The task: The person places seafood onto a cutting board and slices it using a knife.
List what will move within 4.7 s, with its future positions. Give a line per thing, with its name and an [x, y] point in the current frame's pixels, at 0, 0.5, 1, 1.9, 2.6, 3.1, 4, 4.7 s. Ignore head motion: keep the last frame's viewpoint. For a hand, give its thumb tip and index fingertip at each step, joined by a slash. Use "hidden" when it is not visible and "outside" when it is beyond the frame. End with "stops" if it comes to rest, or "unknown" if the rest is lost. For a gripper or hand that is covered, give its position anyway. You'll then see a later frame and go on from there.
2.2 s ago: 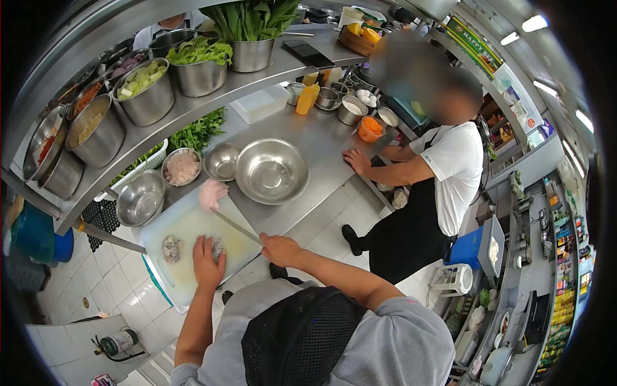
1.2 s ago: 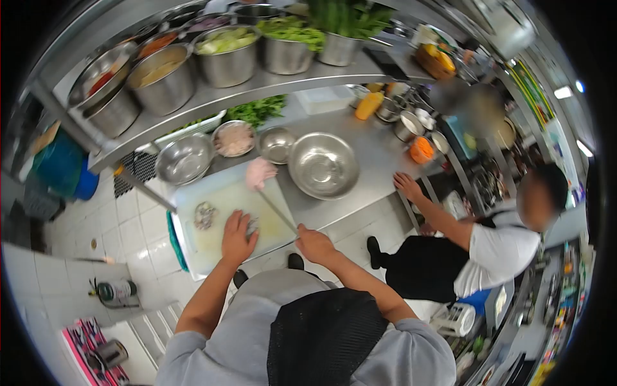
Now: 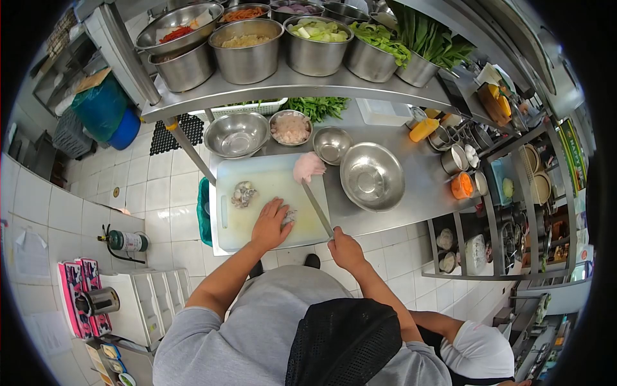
left hand: [291, 222]/[287, 205] [291, 222]/[287, 204] [293, 222]/[295, 204] [296, 216]/[298, 204] [281, 223]/[274, 204] stops
right hand: [331, 239]/[337, 235] [331, 240]/[337, 233] [331, 239]/[337, 234] [330, 240]/[337, 234] [330, 237]/[336, 231] [330, 224]/[335, 215] [340, 235]/[341, 224] [339, 232]/[341, 220]

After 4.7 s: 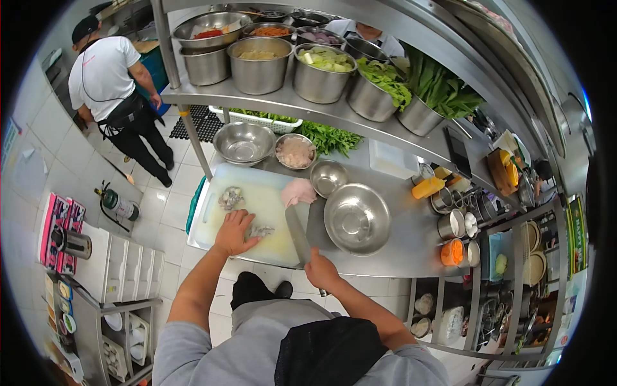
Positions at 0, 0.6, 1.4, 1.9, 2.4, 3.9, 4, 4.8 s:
large kitchen knife: [299, 238] [297, 236] [296, 234] [298, 233] [290, 238] [283, 225] stops
left hand: [258, 236]/[253, 213] [257, 235]/[252, 212] [259, 238]/[255, 214] [258, 237]/[254, 213] [265, 238]/[268, 222] [253, 239]/[251, 218] stops
right hand: [308, 262]/[314, 252] [306, 262]/[313, 252] [304, 263]/[311, 253] [307, 259]/[313, 248] [296, 266]/[304, 258] [286, 251]/[295, 240] stops

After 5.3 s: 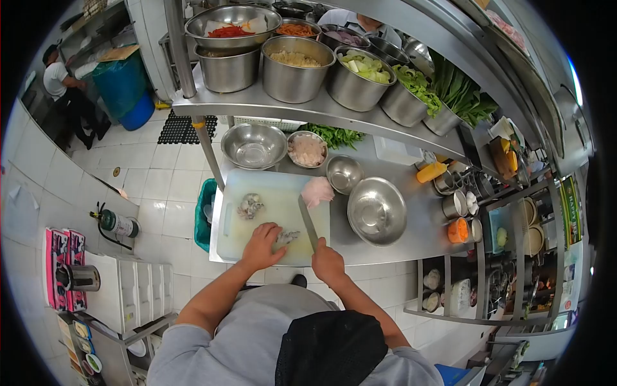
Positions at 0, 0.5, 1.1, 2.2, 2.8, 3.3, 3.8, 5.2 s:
left hand: [284, 247]/[280, 226] [283, 247]/[280, 227] [283, 247]/[279, 227] [285, 247]/[283, 227] [298, 245]/[300, 227] [297, 243]/[299, 226] [294, 241]/[299, 227] [294, 238]/[296, 232]

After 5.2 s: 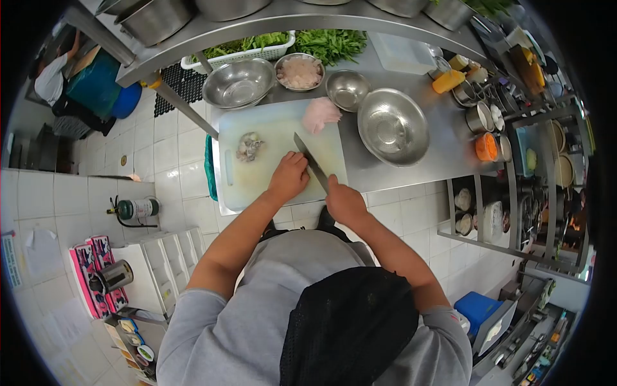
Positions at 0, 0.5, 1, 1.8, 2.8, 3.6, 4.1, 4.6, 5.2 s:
large kitchen knife: [314, 166] [313, 170] [305, 159] [287, 152] [295, 156] [306, 154] [318, 179] [312, 169] [299, 160]
left hand: [303, 172]/[304, 164] [301, 171]/[301, 165] [302, 174]/[302, 160] [248, 167]/[227, 136] [121, 214]/[80, 179] [274, 182]/[268, 167] [297, 173]/[299, 164] [295, 173]/[295, 163] [297, 176]/[299, 166]
right hand: [332, 195]/[336, 187] [334, 197]/[335, 189] [324, 187]/[326, 178] [310, 185]/[301, 162] [444, 142]/[466, 104] [329, 180]/[327, 162] [337, 202]/[343, 194] [333, 195]/[337, 184] [318, 187]/[317, 179]

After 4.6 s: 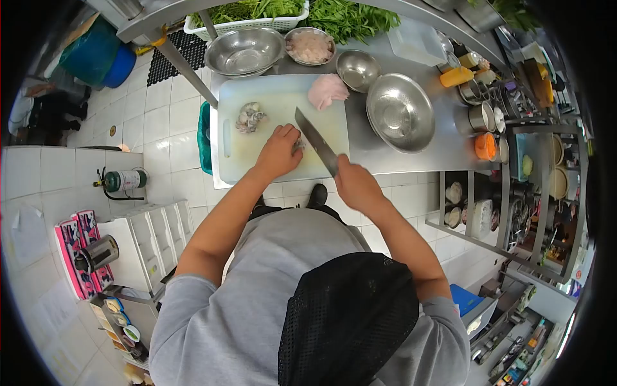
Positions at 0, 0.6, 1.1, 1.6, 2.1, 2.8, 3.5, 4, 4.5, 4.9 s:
large kitchen knife: [319, 145] [303, 135] [308, 142] [307, 142] [307, 142] [306, 141] [307, 141] [321, 149] [301, 140] [300, 141]
right hand: [338, 174]/[342, 163] [321, 165]/[320, 156] [323, 173]/[326, 166] [323, 174]/[326, 166] [323, 173]/[326, 166] [324, 174]/[326, 168] [323, 171]/[327, 164] [342, 173]/[347, 168] [324, 173]/[324, 164] [325, 169]/[325, 163]

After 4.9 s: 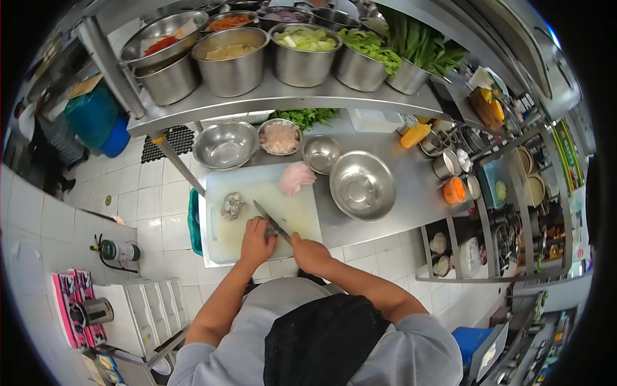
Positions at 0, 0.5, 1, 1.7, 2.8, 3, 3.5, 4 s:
large kitchen knife: [275, 225] [288, 230] [271, 226] [279, 236] [269, 231] [271, 226] [271, 234] [277, 236]
left hand: [272, 235]/[270, 222] [272, 238]/[271, 226] [269, 237]/[271, 232] [266, 237]/[266, 234] [262, 240]/[262, 235] stops
right hand: [299, 247]/[299, 241] [312, 250]/[313, 243] [296, 249]/[297, 242] [304, 255]/[306, 248] [300, 249]/[298, 241] [300, 236]/[299, 230] [304, 247]/[303, 240] [311, 245]/[309, 238]

